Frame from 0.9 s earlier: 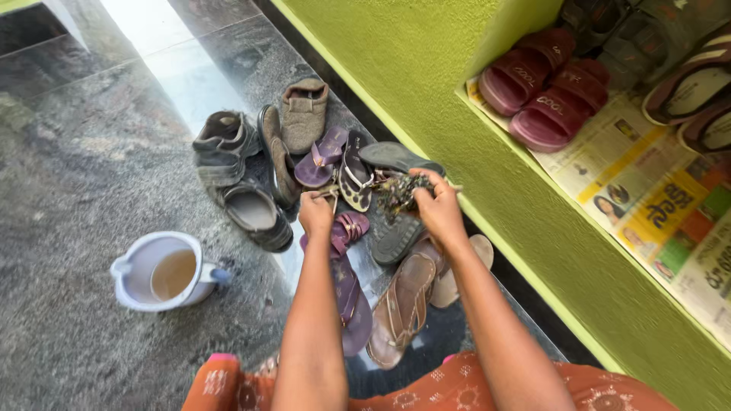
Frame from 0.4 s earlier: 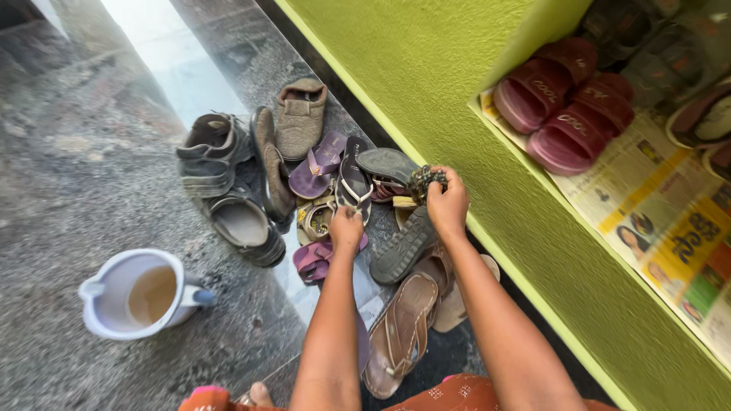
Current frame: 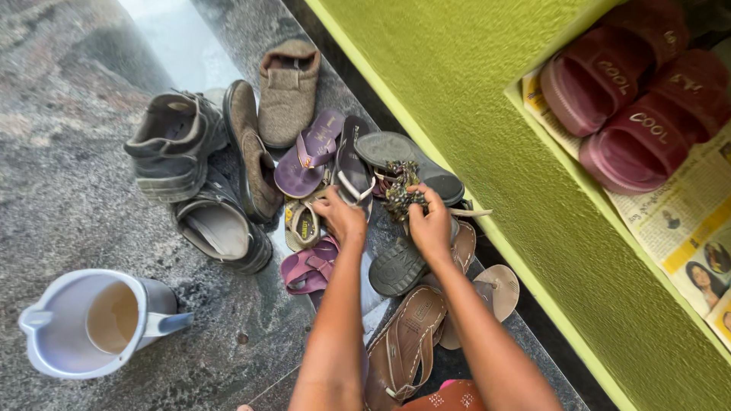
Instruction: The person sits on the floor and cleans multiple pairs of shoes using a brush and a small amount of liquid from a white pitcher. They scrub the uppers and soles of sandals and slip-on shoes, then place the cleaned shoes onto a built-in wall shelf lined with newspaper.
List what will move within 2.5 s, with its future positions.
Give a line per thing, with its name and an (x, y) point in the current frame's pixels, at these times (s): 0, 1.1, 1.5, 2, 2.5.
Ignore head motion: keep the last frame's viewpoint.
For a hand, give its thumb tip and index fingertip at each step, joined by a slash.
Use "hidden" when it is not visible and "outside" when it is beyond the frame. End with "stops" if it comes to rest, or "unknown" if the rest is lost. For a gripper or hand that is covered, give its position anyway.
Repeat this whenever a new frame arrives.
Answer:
dark flip-flop with white straps: (353, 167) hidden hidden outside hidden
dark patterned cleaning rag: (402, 192) (665, 321) outside outside (581, 387)
left hand: (356, 206)/(334, 186) outside/(569, 382) outside (495, 377)/(533, 337) (492, 386)/(506, 324)
right hand: (417, 206)/(412, 191) (616, 368)/(647, 298) outside outside outside/(591, 407)

